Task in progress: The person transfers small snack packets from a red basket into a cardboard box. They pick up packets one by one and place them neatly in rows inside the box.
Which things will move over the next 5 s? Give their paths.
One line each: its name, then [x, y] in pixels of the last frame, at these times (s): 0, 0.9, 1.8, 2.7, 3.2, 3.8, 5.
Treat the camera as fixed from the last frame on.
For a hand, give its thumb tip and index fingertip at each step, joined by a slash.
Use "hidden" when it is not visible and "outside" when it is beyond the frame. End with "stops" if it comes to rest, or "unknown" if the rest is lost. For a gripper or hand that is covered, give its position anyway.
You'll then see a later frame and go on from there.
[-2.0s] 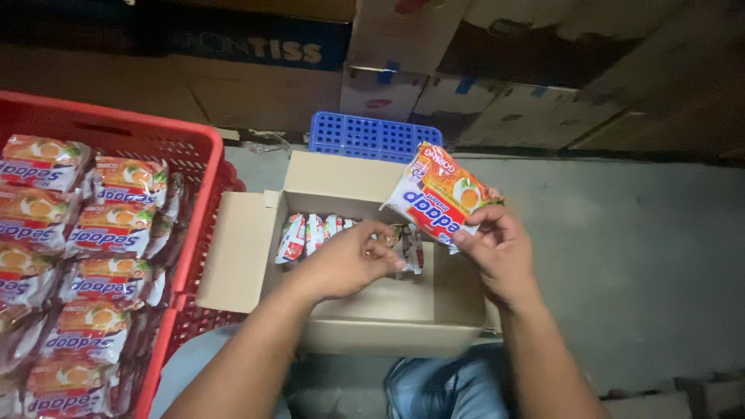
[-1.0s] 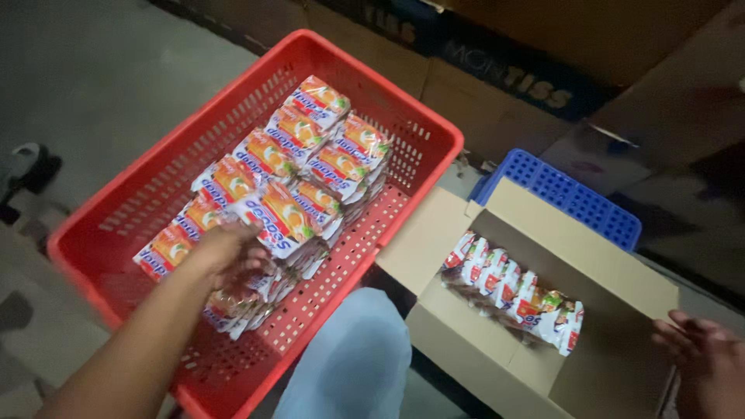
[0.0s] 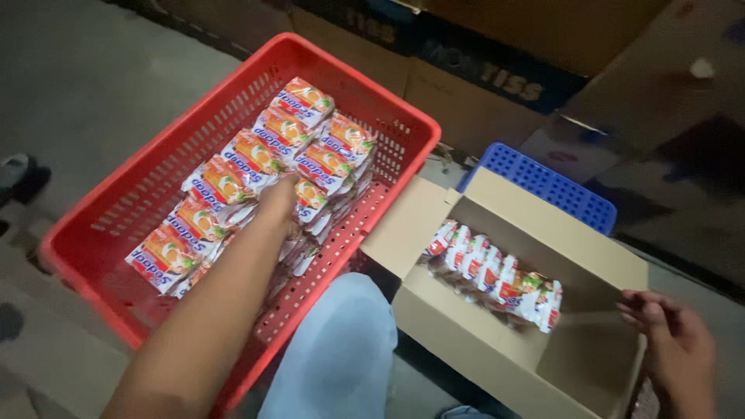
orange and white noodle packet: [549, 306] [544, 302] [590, 247] [256, 236] [271, 228] stops
left hand: [298, 179]/[292, 194] [535, 261]/[553, 256] [568, 260]/[560, 259] [241, 245]/[234, 264] [261, 232]/[262, 242] [254, 226]/[256, 235] [543, 236]/[532, 230]
right hand: [650, 306]/[641, 304] [536, 320]/[532, 308] [589, 312]/[612, 303] [679, 324]/[671, 298] [693, 322]/[679, 305] [637, 320]/[658, 296] [529, 317]/[534, 333]

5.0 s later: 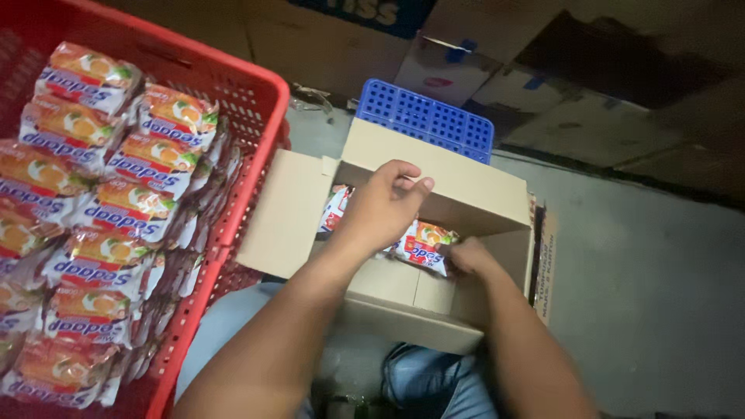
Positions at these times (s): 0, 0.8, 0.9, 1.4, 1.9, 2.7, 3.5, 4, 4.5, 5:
orange and white noodle packet: [426, 246] [517, 189] [510, 182] [443, 175] [67, 317] [98, 296] [84, 295] [78, 300] [78, 312] [78, 312]
orange and white noodle packet: [401, 242] [401, 242] [401, 242] [401, 242] [401, 242] [401, 242] [401, 242] [401, 242] [401, 242] [409, 229]
left hand: [426, 190]/[416, 183] [433, 202]/[432, 185] [444, 221]/[437, 188] [394, 225]/[374, 177] [44, 343]/[28, 350] [74, 338]/[60, 331] [79, 318]/[73, 328] [73, 308]/[78, 317] [403, 199]/[396, 191] [396, 171]/[388, 167]
right hand: [438, 255]/[446, 268] [533, 227]/[534, 193] [523, 223]/[523, 191] [519, 204]/[509, 182] [530, 194]/[517, 182] [527, 203]/[519, 184] [536, 200]/[525, 183] [523, 216]/[528, 184] [448, 239]/[442, 219] [408, 271]/[404, 248]

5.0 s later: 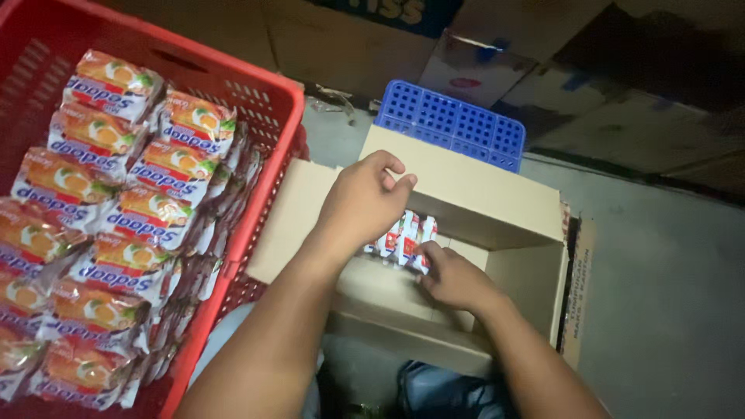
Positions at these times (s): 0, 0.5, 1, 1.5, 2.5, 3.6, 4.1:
orange and white noodle packet: [425, 244] [429, 246] [495, 229] [489, 190] [56, 364] [75, 361] [74, 366]
left hand: [410, 187]/[402, 182] [414, 185]/[406, 182] [436, 191]/[423, 192] [461, 193]/[445, 169] [13, 394]/[16, 391] [92, 385]/[88, 364] [96, 401]/[82, 388]
right hand: [424, 286]/[421, 262] [428, 281]/[423, 259] [540, 269]/[540, 249] [491, 263]/[508, 251] [499, 273]/[479, 254] [497, 285]/[476, 260] [513, 281]/[493, 252]

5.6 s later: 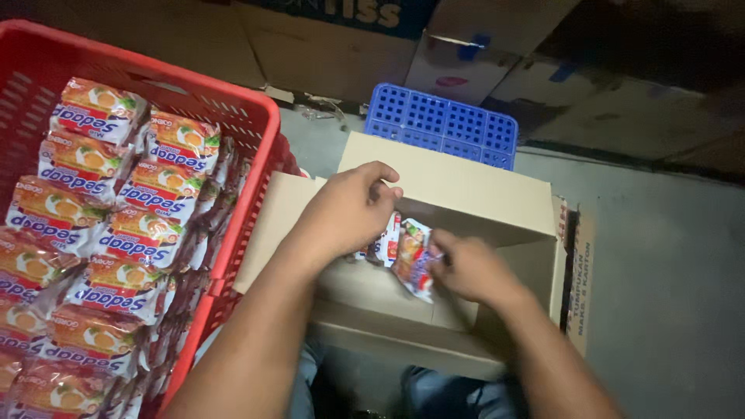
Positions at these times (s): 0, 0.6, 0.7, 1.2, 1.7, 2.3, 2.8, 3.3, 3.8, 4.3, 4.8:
orange and white noodle packet: [416, 258] [475, 229] [491, 207] [452, 149] [172, 154] [158, 136] stops
orange and white noodle packet: [388, 239] [388, 239] [388, 239] [388, 239] [388, 239] [388, 239] [388, 239] [406, 249] [485, 216] [456, 211] [118, 201]
left hand: [388, 197]/[397, 188] [446, 250]/[447, 202] [452, 224]/[450, 174] [451, 184]/[451, 176] [169, 163]/[148, 172] [194, 132]/[175, 143] [415, 239]/[400, 239] [390, 191]/[382, 180] [418, 192]/[388, 222] [450, 226]/[444, 208] [105, 212]/[79, 224]
right hand: [435, 270]/[436, 260] [516, 256]/[536, 253] [528, 243]/[548, 242] [494, 261]/[499, 240] [532, 256]/[525, 250] [477, 248]/[471, 243] [435, 277]/[433, 281] [420, 273]/[422, 266] [508, 262]/[522, 256] [468, 285]/[480, 280] [522, 277]/[514, 280]

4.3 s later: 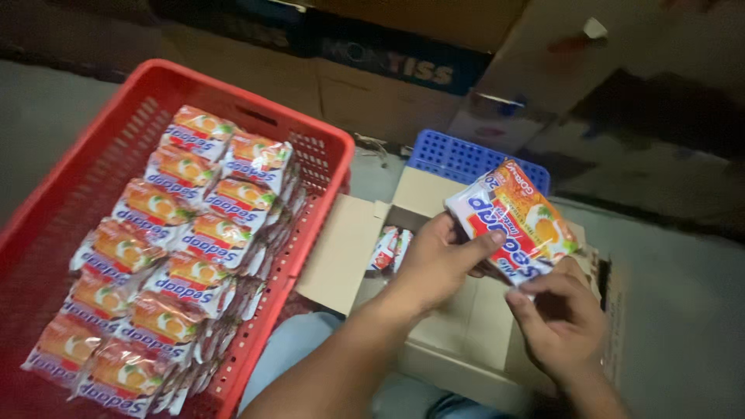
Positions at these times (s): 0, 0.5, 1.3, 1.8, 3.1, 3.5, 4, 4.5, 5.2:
orange and white noodle packet: [514, 225] [216, 202] [234, 192] stops
orange and white noodle packet: [403, 250] [403, 250] [403, 250] hidden [484, 199] [199, 229] [211, 233] [208, 239] [208, 239]
left hand: [503, 241]/[495, 229] [202, 210]/[181, 218] [296, 164]/[278, 151] [473, 221]/[481, 213] [465, 220]/[458, 210] [190, 239]/[180, 261] [200, 237]/[196, 253] [382, 217]/[385, 217] [468, 205]/[476, 199]
right hand: [513, 299]/[524, 295] [558, 303]/[551, 305] [512, 272]/[508, 265] [406, 298]/[406, 283] [503, 278]/[516, 266] [549, 298]/[543, 292] [528, 294]/[523, 286] [444, 270]/[441, 267] [424, 282]/[436, 273]

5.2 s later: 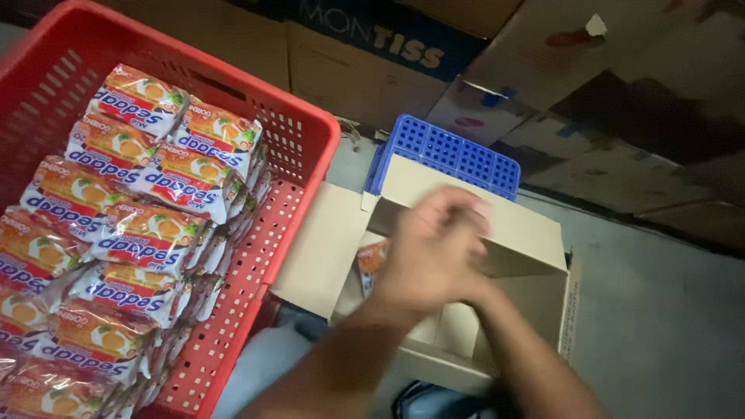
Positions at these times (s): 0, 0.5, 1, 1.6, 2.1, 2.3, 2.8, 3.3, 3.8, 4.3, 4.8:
orange and white noodle packet: [375, 263] [557, 236] [506, 238] [90, 335] [107, 285] [133, 271] [128, 327] hidden hidden hidden hidden
open cardboard box: [452, 279] [452, 279] [452, 279] [452, 279] [452, 279] [452, 279] [452, 279] [455, 283] outside outside outside
left hand: [475, 219]/[483, 213] [493, 250]/[460, 220] [477, 246]/[442, 202] [53, 350]/[19, 324] [92, 301]/[55, 285] [116, 286]/[43, 285] [389, 241]/[378, 224] [348, 228]/[332, 209] outside outside outside
right hand: [405, 286]/[416, 276] [540, 299]/[560, 297] [580, 330]/[575, 324] [602, 282]/[597, 282] [605, 279]/[599, 278] [625, 288]/[619, 280] [574, 310]/[576, 302] [574, 332]/[579, 308] outside outside outside

